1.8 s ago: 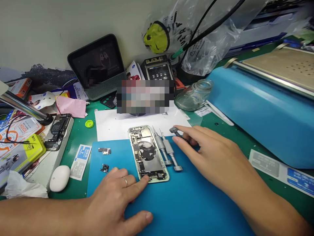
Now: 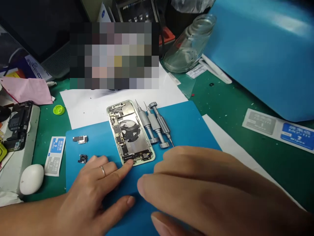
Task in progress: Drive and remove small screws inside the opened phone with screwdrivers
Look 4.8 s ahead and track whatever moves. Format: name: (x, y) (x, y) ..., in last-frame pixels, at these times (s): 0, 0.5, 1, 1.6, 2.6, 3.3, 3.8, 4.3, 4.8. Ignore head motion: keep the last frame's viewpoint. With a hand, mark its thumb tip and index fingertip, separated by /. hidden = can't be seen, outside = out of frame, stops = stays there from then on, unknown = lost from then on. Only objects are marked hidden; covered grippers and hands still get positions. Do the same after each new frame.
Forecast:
silver precision screwdriver: (156, 127) (156, 127) (156, 127) (156, 127) (159, 118) (167, 118) (171, 109) stops
left hand: (130, 195)/(139, 163) (136, 201)/(137, 166) (133, 197)/(137, 166) stops

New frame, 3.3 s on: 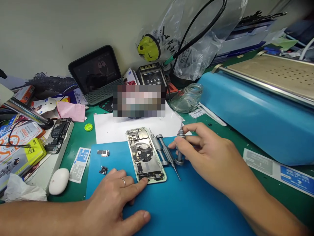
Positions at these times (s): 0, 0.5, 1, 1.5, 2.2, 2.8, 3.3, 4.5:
silver precision screwdriver: (180, 144) (182, 138) (184, 139) (183, 138) (184, 140) (182, 140) (184, 141) (187, 135)
right hand: (175, 137)/(178, 138) (173, 137)/(168, 132) (174, 137)/(170, 128) (174, 137)/(172, 130) (174, 139)/(172, 133) stops

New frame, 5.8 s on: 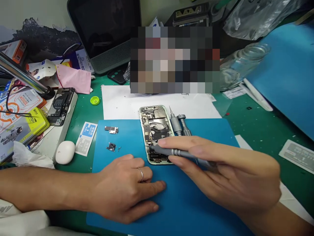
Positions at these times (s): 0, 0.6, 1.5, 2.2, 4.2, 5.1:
silver precision screwdriver: (179, 153) (227, 143) (220, 156) (210, 156) hidden (175, 163)
left hand: (160, 209)/(165, 186) (153, 172)/(157, 177) (151, 169)/(159, 172) (152, 168)/(159, 177) (161, 190)/(164, 181) (165, 200)/(165, 171)
right hand: (168, 151)/(171, 162) (202, 142)/(254, 120) (195, 154)/(251, 129) (191, 154)/(225, 134) unknown

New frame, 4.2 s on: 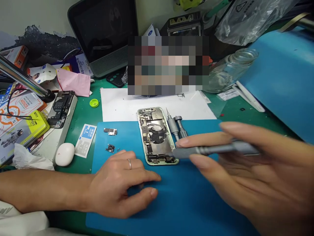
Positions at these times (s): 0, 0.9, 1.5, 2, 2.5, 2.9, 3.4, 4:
left hand: (159, 190)/(162, 182) (163, 200)/(163, 172) (161, 198)/(161, 174) (162, 198)/(162, 172) (159, 195)/(151, 185) (156, 192)/(153, 184) (157, 192)/(155, 182) (158, 192)/(156, 183)

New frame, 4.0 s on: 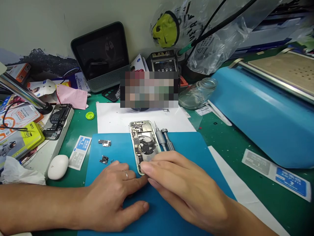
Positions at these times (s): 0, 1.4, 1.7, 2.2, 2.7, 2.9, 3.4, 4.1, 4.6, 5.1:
dark gray precision screwdriver: (169, 144) (169, 144) (169, 144) (169, 144) (169, 144) (182, 143) (183, 135) (217, 131) (199, 130) (185, 157)
silver precision screwdriver: hidden (190, 142) (205, 129) (182, 134) (171, 143) stops
left hand: (150, 203)/(148, 195) (152, 204)/(153, 181) (151, 202)/(154, 180) (151, 202)/(153, 179) (149, 202)/(153, 178) (149, 202)/(154, 179) (149, 202)/(154, 180) (148, 200)/(155, 179) (149, 201)/(153, 180) (152, 203)/(154, 182)
right hand: (154, 179)/(139, 168) (181, 142)/(202, 123) (201, 123)/(221, 133) (178, 132)/(188, 137) (170, 143)/(171, 141) (170, 144)/(172, 143) (175, 137)/(177, 137) (188, 133)/(183, 127) (182, 133)/(181, 129) (175, 156)/(175, 148)

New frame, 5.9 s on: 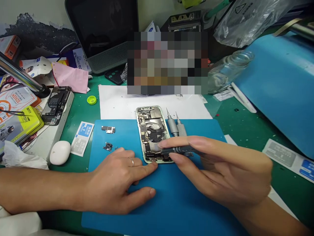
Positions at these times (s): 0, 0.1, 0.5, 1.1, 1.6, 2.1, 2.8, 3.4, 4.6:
dark gray precision screwdriver: (176, 151) (177, 151) (176, 156) (194, 153) (196, 153) (196, 153) hidden hidden hidden
left hand: (160, 192)/(159, 172) (159, 191)/(158, 171) (158, 191)/(158, 173) (156, 189)/(160, 170) (155, 190)/(160, 171) (155, 189)/(159, 171) (153, 190)/(158, 170) (155, 189)/(160, 169) (155, 189)/(159, 169)
right hand: (170, 152)/(166, 147) (171, 153)/(168, 146) (171, 156)/(164, 161) (174, 155)/(168, 156) (173, 155)/(167, 155) (170, 154)/(164, 155) (183, 145)/(213, 122) (189, 134)/(229, 104) (196, 127)/(248, 91)

